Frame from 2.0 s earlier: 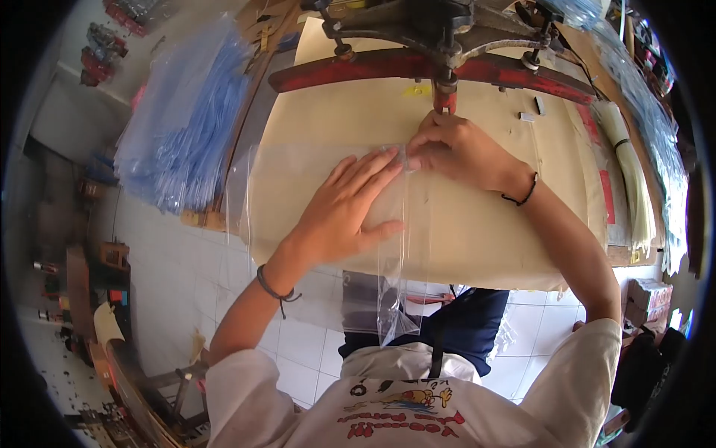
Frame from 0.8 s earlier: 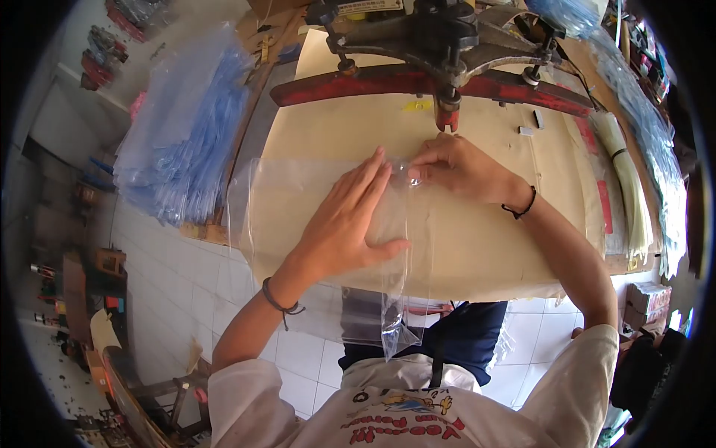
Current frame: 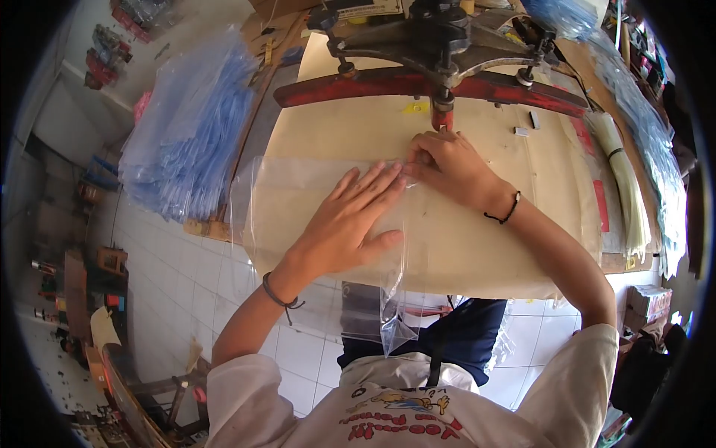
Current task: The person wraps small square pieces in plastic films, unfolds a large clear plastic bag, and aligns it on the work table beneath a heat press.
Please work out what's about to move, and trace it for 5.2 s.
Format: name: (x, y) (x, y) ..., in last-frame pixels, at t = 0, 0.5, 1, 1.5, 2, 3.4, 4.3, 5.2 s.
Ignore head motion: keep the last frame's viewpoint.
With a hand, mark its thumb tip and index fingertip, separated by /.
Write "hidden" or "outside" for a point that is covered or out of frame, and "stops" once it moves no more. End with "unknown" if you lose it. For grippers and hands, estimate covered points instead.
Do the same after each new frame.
large clear plastic bag: (320, 246) (324, 251) (325, 254) (320, 249) (362, 261) (410, 291) (422, 290) (426, 276)
left hand: (399, 236)/(400, 177) (396, 238)/(405, 189) (386, 226)/(406, 194) (398, 184)/(397, 167) (394, 176)/(387, 176) (316, 193)/(327, 192) (367, 200)/(374, 162) (382, 212)/(409, 190)
right hand: (410, 172)/(417, 163) (410, 173)/(420, 164) (410, 176)/(419, 155) (414, 185)/(426, 159) (412, 201)/(417, 183) (515, 197)/(514, 152) (491, 183)/(500, 145) (451, 235)/(470, 170)

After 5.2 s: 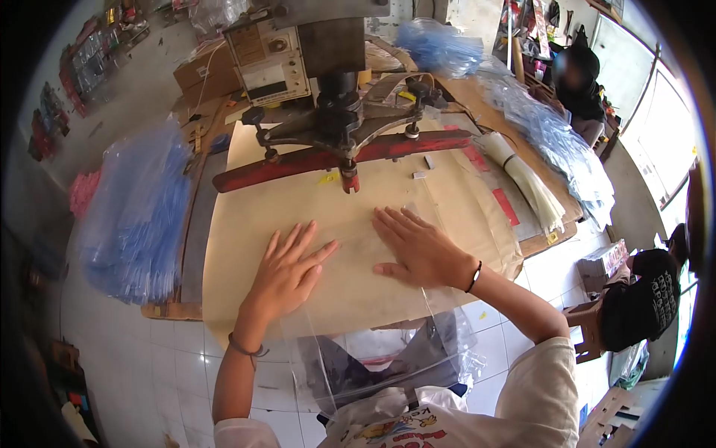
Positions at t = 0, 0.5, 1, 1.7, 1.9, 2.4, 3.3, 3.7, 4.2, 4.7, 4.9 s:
large clear plastic bag: (367, 308) (372, 304) (379, 309) (388, 311) (386, 306) (386, 303) (383, 304) (387, 299) (382, 298) (377, 318) (369, 321)
left hand: (318, 266)/(335, 244) (343, 263)/(351, 234) (342, 279)/(347, 239) (351, 280)/(353, 238) (323, 284)/(330, 245) (330, 291)/(330, 243) (355, 289)/(346, 246) (373, 289)/(358, 241) (328, 293)/(305, 249) (314, 289)/(289, 254) (293, 290)/(283, 263)
right hand: (377, 269)/(380, 217) (381, 268)/(368, 232) (386, 268)/(377, 230) (392, 268)/(382, 230) (393, 266)/(391, 224) (401, 263)/(404, 216) (401, 264)/(394, 228) (401, 263)/(396, 224) (400, 263)/(400, 224) (402, 263)/(406, 217) (403, 275)/(412, 230)

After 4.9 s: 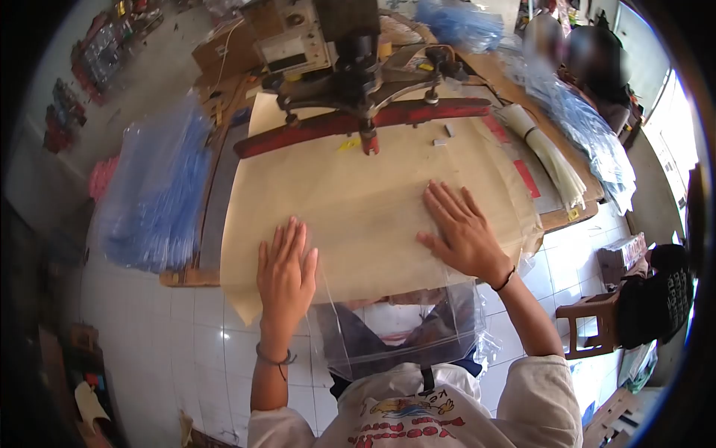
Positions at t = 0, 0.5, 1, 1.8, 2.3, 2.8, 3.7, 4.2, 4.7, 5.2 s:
large clear plastic bag: (386, 286) (383, 292) (379, 286) (384, 317) (390, 288) (399, 270) stops
left hand: (310, 251)/(302, 225) (313, 248)/(300, 233) (311, 291)/(292, 263) (296, 266)/(301, 256) (318, 229)/(316, 225) (311, 226)/(311, 228) (314, 225)/(308, 237) stops
right hand: (421, 238)/(432, 193) (437, 232)/(442, 203) (453, 255)/(478, 214) (465, 241)/(465, 218) (460, 208)/(458, 189) (463, 220)/(466, 203) (466, 221)/(462, 200) stops

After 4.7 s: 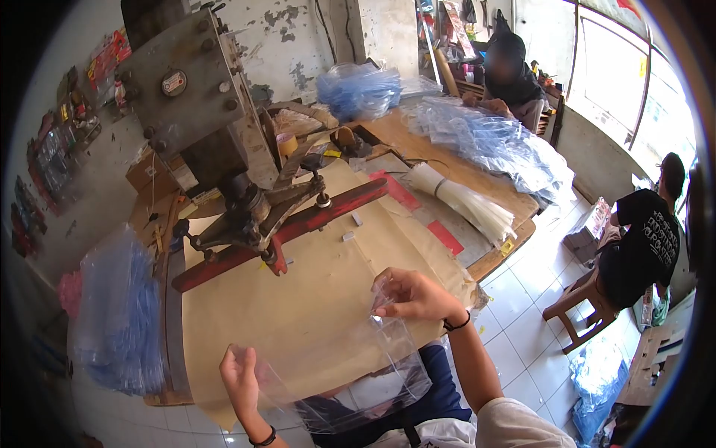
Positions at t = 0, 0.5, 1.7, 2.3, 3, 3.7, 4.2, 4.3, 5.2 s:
large clear plastic bag: (333, 367) (332, 367) (333, 368) (331, 367) outside (252, 397) (248, 382) (249, 382) (244, 371)
left hand: (249, 348)/(249, 358) (250, 347)/(250, 358) (249, 347)/(249, 358) (250, 347)/(252, 355) (150, 406)/(155, 409) outside (297, 435)/(308, 416) (304, 428)/(310, 415) (276, 433)/(273, 424)
right hand: (378, 313)/(373, 291) (379, 312)/(372, 290) (377, 312)/(373, 290) (377, 306)/(372, 293) (334, 393)/(306, 382) (329, 360)/(318, 357) (323, 320)/(299, 313) (312, 317)/(294, 300) (331, 350)/(309, 326)

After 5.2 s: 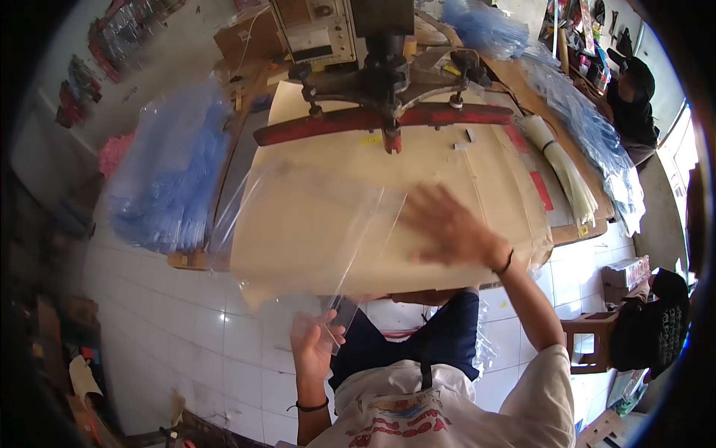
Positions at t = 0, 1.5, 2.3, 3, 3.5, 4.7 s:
large clear plastic bag: (304, 246) (337, 233) (333, 218) (337, 205) (338, 191) (386, 159)
left hand: (312, 326)/(310, 315) (361, 316)/(342, 286) (343, 317)/(319, 294) (326, 288)/(308, 260) (329, 266)/(300, 232) (328, 165)/(308, 146)
right hand: (415, 250)/(403, 216) (404, 193)/(392, 174) (399, 182)/(388, 175) (407, 167)/(395, 157) (420, 159)/(410, 153) (452, 146)/(451, 151)

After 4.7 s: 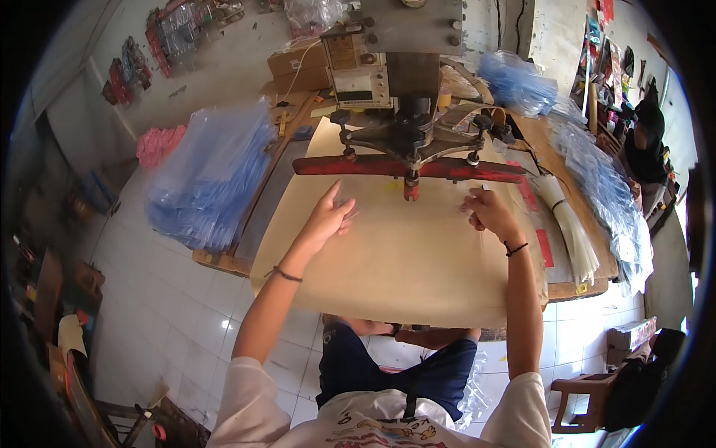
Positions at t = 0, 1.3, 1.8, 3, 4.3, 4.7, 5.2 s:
large clear plastic bag: (405, 204) (430, 190) (429, 178) (426, 186) (430, 182) (419, 184) (422, 182)
left hand: (353, 202)/(339, 182) (384, 197)/(363, 168) (381, 180)/(365, 159) (401, 211)/(398, 188) (386, 212)/(390, 189) (395, 213)/(393, 186) (385, 212)/(375, 190)
right hand: (465, 199)/(464, 203) (477, 191)/(485, 188) (474, 190)/(482, 178) (476, 192)/(484, 191) (462, 215)/(467, 198) stops

